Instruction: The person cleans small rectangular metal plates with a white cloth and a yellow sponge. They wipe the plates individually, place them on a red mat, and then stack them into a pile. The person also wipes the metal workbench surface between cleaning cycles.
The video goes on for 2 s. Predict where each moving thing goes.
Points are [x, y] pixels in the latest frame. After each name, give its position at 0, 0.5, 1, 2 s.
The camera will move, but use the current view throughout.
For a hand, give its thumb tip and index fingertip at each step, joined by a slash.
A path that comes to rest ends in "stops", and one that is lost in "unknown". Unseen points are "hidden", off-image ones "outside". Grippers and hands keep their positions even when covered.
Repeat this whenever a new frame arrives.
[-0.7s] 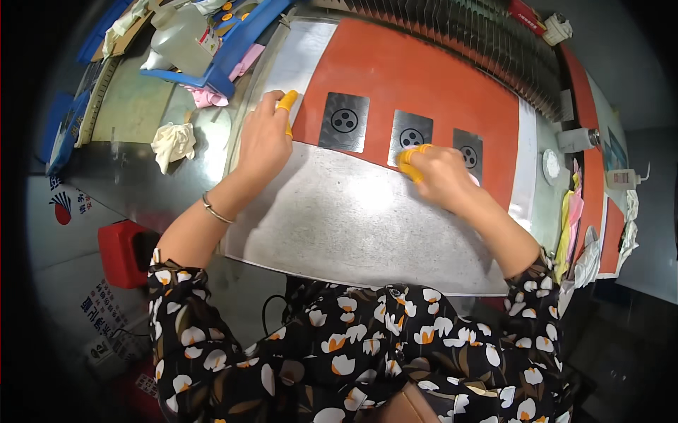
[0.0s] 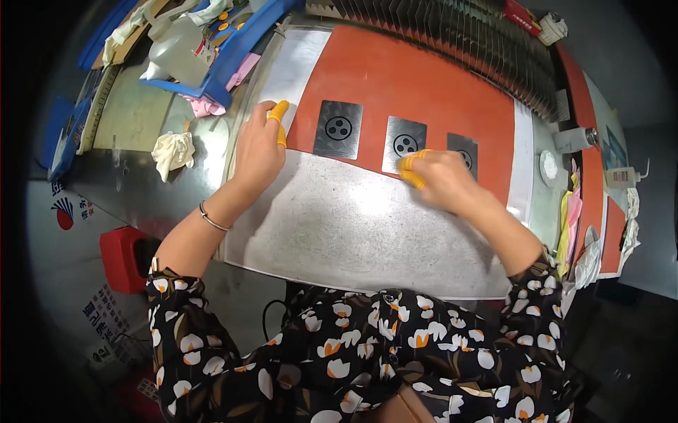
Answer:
small pink cloth: [497, 200] [519, 214] [551, 216] [581, 219]
left hand: [274, 132]/[277, 118] [339, 151]/[338, 104] [369, 157]/[392, 108] [430, 180]/[449, 132]
right hand: [414, 174]/[408, 171] [535, 187]/[532, 183] [610, 179]/[611, 176] [559, 180]/[561, 178]

